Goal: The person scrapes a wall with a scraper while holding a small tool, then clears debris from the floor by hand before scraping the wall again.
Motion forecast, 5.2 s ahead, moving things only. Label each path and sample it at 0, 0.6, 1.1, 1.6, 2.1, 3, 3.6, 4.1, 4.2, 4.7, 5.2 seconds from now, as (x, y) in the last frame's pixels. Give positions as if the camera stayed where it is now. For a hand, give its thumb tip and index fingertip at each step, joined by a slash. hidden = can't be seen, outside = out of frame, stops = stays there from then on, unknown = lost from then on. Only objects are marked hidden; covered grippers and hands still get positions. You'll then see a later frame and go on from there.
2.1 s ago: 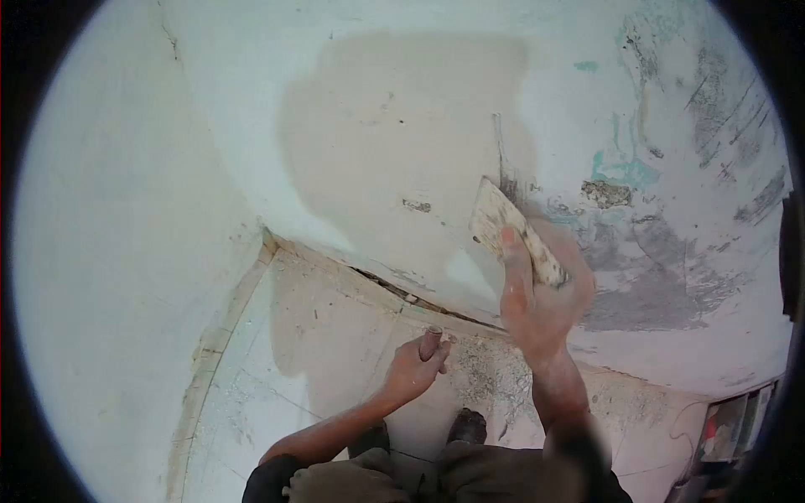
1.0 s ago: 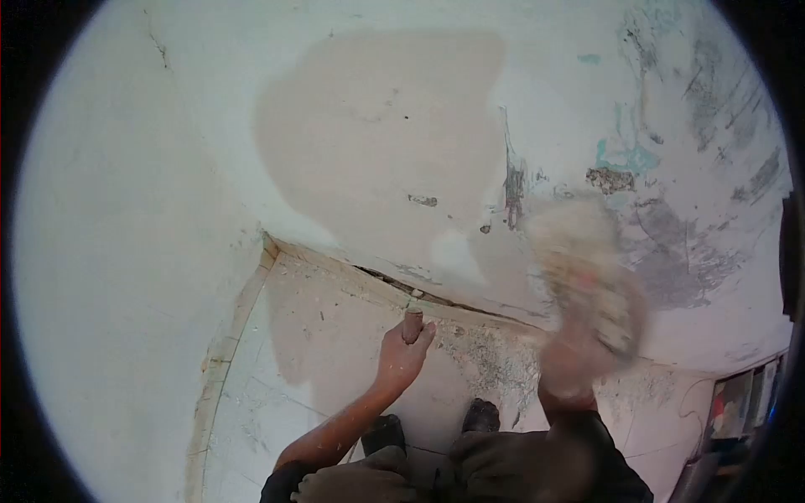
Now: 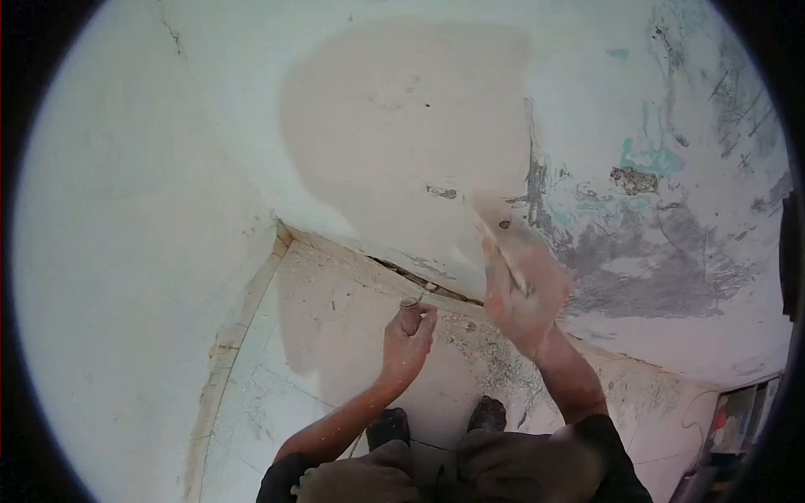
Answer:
flat stained scraper blade: (499, 244) (505, 242) (547, 233) (551, 236) (639, 279) (529, 232) (491, 250) (465, 244) (479, 246) (441, 279) (525, 269)
brown sandpaper roll: (410, 317) (414, 329) (426, 331) (424, 330) (423, 332) (426, 333) (434, 337) (449, 353) (445, 354) (440, 348) (443, 355)
left hand: (433, 314)/(432, 316) (428, 317)/(440, 294) (440, 322)/(447, 293) (438, 322)/(447, 294) (437, 324)/(450, 303) (441, 324)/(453, 312) (449, 329)/(458, 327) (463, 341)/(469, 343) (461, 344)/(467, 347) (454, 338)/(461, 339) (459, 347)/(465, 345)
right hand: (518, 242)/(524, 232) (500, 250)/(510, 241) (551, 236)/(557, 230) (545, 246)/(556, 240) (588, 256)/(587, 252) (527, 240)/(538, 234) (499, 258)/(502, 249) (470, 246)/(473, 243) (483, 253)/(490, 245) (451, 270)/(454, 250) (527, 258)/(531, 254)

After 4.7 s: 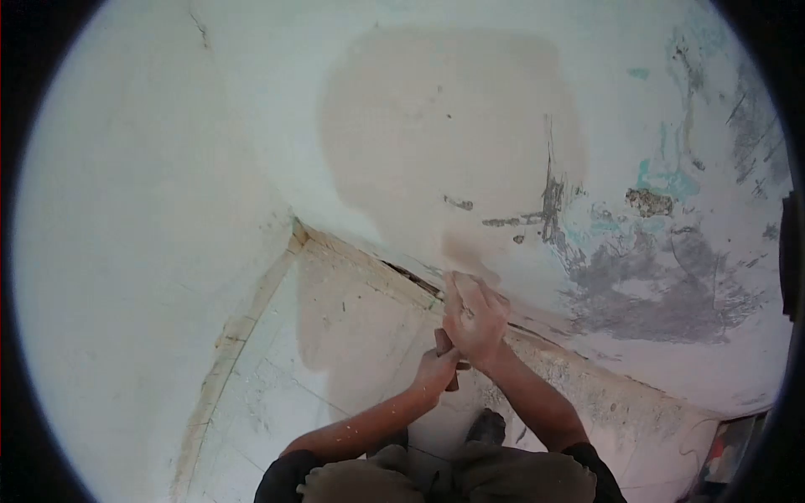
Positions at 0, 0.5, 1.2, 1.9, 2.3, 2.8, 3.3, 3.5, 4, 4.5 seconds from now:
flat stained scraper blade: (453, 289) (536, 285) (520, 260) (582, 283) (485, 271) (583, 246) (582, 273) (583, 258) (598, 247) (612, 245)
brown sandpaper roll: (447, 357) (449, 364) (448, 361) (443, 360) (441, 358) (432, 352) (427, 348) (423, 350) (414, 349) (413, 350)
left hand: (462, 348)/(468, 350) (465, 358)/(472, 357) (463, 355)/(470, 354) (459, 354)/(466, 354) (455, 351)/(463, 350) (447, 346)/(456, 345) (442, 343)/(450, 342) (439, 345)/(445, 344) (433, 342)/(438, 341) (428, 341)/(434, 343)
right hand: (463, 282)/(468, 262) (540, 275)/(544, 271) (524, 270)/(530, 262) (574, 300)/(579, 282) (488, 277)/(489, 271) (595, 250)/(615, 236) (591, 270)/(601, 255) (599, 268)/(614, 253) (588, 255)/(626, 244) (611, 256)/(630, 238)

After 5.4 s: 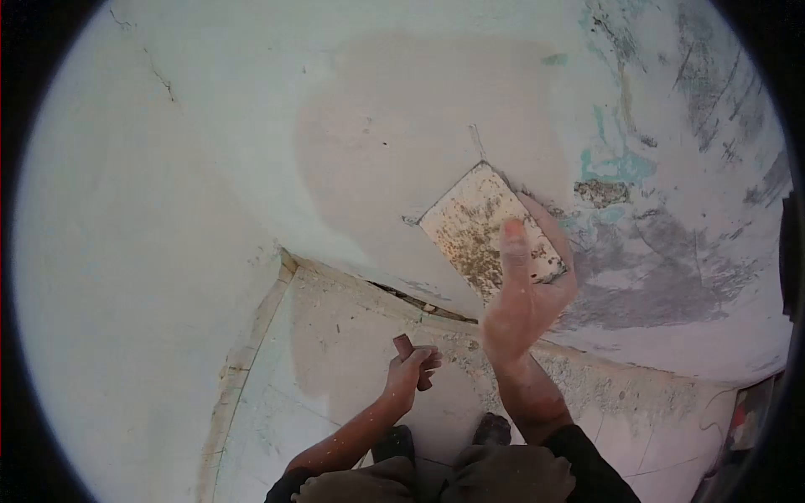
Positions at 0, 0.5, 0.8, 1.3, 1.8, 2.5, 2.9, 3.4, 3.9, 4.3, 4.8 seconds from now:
flat stained scraper blade: (488, 231) (489, 251) (482, 211) (492, 248) (451, 398) (459, 390) (449, 403) (443, 404) (439, 403) stops
brown sandpaper roll: (411, 361) (402, 362) (395, 358) (385, 359) (358, 340) (317, 350) (310, 349) stops
left hand: (425, 352)/(433, 352) (416, 351)/(424, 351) (407, 348)/(416, 348) (399, 348)/(407, 349) (366, 326)/(372, 325) (322, 331)/(326, 330) (311, 329)/(316, 329) (309, 328)/(314, 328) (309, 329)/(311, 331) (309, 329)/(311, 334) (310, 330)/(308, 341)
right hand: (522, 227)/(522, 207) (519, 241)/(519, 219) (517, 209)/(513, 192) (519, 239)/(524, 214) (457, 388)/(457, 380) (455, 386)/(452, 378) (445, 400)/(442, 392) (440, 401)/(435, 394) stops

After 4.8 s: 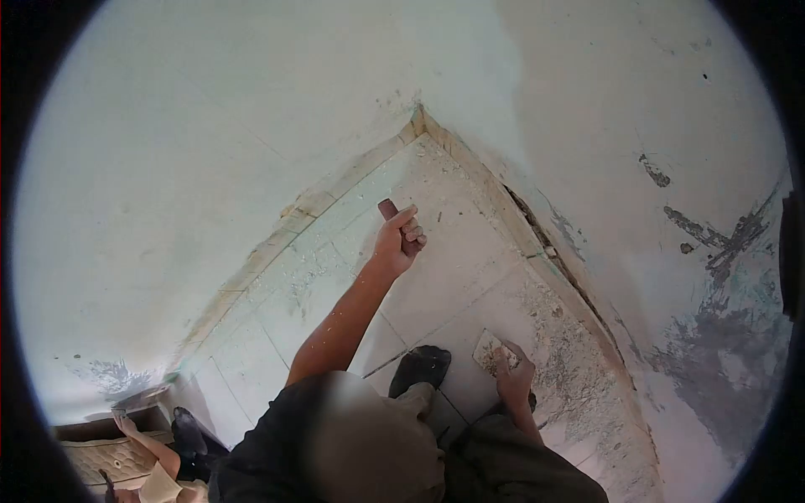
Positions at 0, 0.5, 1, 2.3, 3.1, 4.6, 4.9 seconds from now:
flat stained scraper blade: (493, 353) (493, 357) (490, 359) (510, 351) (544, 343) (481, 372) (513, 351)
brown sandpaper roll: (398, 225) (396, 227) (394, 228) (394, 229) (391, 229) (428, 273) (431, 276)
left hand: (413, 207)/(405, 219) (412, 208)/(403, 221) (410, 209)/(401, 220) (408, 212)/(415, 207) (404, 214)/(411, 206) (449, 261)/(454, 259) (453, 266)/(457, 263)
right hand: (499, 350)/(503, 342) (500, 352)/(503, 344) (497, 352)/(501, 344) (517, 346)/(521, 338) (551, 338)/(556, 332) (479, 378)/(481, 374) (513, 364)/(511, 359)

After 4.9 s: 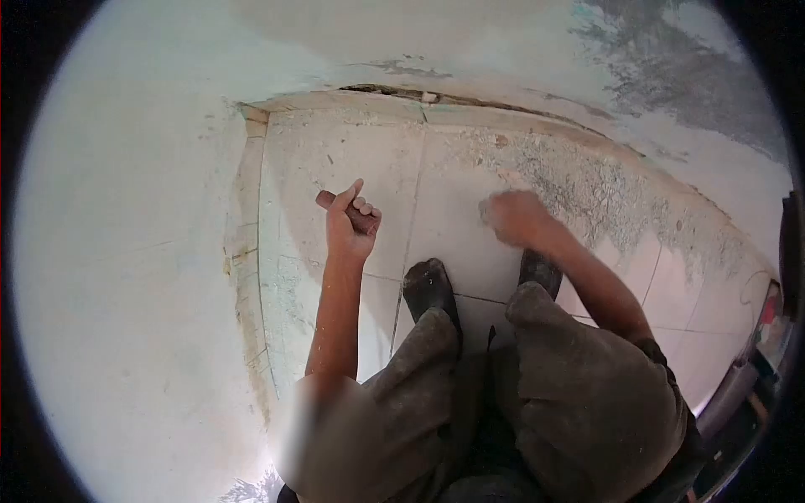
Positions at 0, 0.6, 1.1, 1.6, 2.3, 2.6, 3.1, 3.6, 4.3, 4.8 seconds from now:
flat stained scraper blade: (485, 210) (488, 180) (487, 181) (487, 181) (488, 186) (486, 190) (492, 15) outside outside outside
brown sandpaper roll: (347, 211) (349, 211) (341, 204) (341, 206) (340, 204) (340, 192) (341, 93) (418, 65) (395, 108) (375, 149)
left hand: (355, 188)/(360, 182) (359, 188)/(362, 185) (348, 181)/(352, 174) (348, 182)/(353, 176) (343, 181)/(351, 175) (346, 166)/(353, 163) (372, 77)/(382, 74) (471, 50)/(483, 56) (420, 77)/(437, 80) (397, 120)/(409, 119)
right hand: (495, 222)/(491, 219) (493, 190)/(491, 184) (487, 192)/(494, 187) (484, 190)/(493, 186) (483, 193)/(494, 189) (494, 197)/(495, 194) (486, 22)/outside outside outside outside

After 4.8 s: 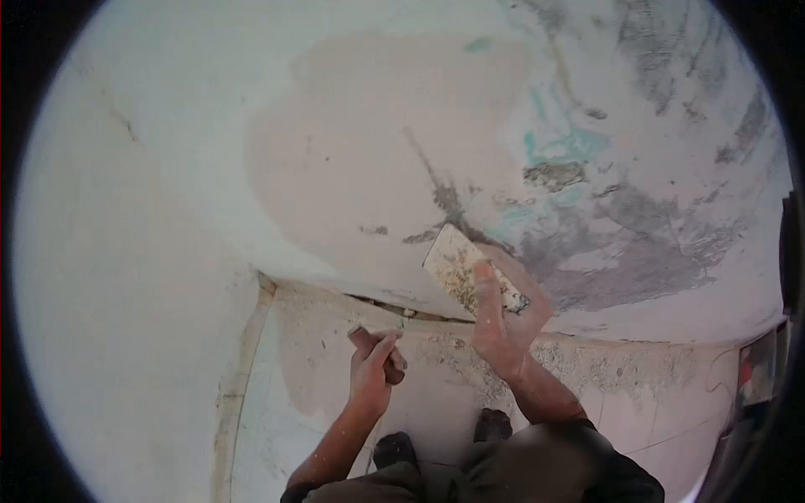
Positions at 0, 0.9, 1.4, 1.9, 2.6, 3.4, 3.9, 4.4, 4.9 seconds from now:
flat stained scraper blade: (468, 270) (463, 258) (449, 263) (450, 253) (425, 205) (504, 282) (449, 279) (445, 253) (428, 241)
brown sandpaper roll: (375, 353) (351, 367) (379, 368) (375, 370) (370, 373) (470, 381) (408, 315) (401, 288) (381, 277)
left hand: (392, 337)/(398, 336) (365, 352)/(369, 350) (396, 356)/(398, 354) (397, 361)/(403, 362) (394, 361)/(386, 356) (479, 403)/(480, 385) (447, 300)/(444, 314) (439, 271)/(435, 275) (419, 260)/(414, 246)
right hand: (484, 263)/(485, 246) (480, 257)/(476, 236) (473, 249)/(476, 223) (473, 239)/(473, 217) (462, 200)/(460, 179) (531, 279)/(507, 266) (495, 277)/(474, 284) (476, 250)/(466, 247) (462, 234)/(464, 206)

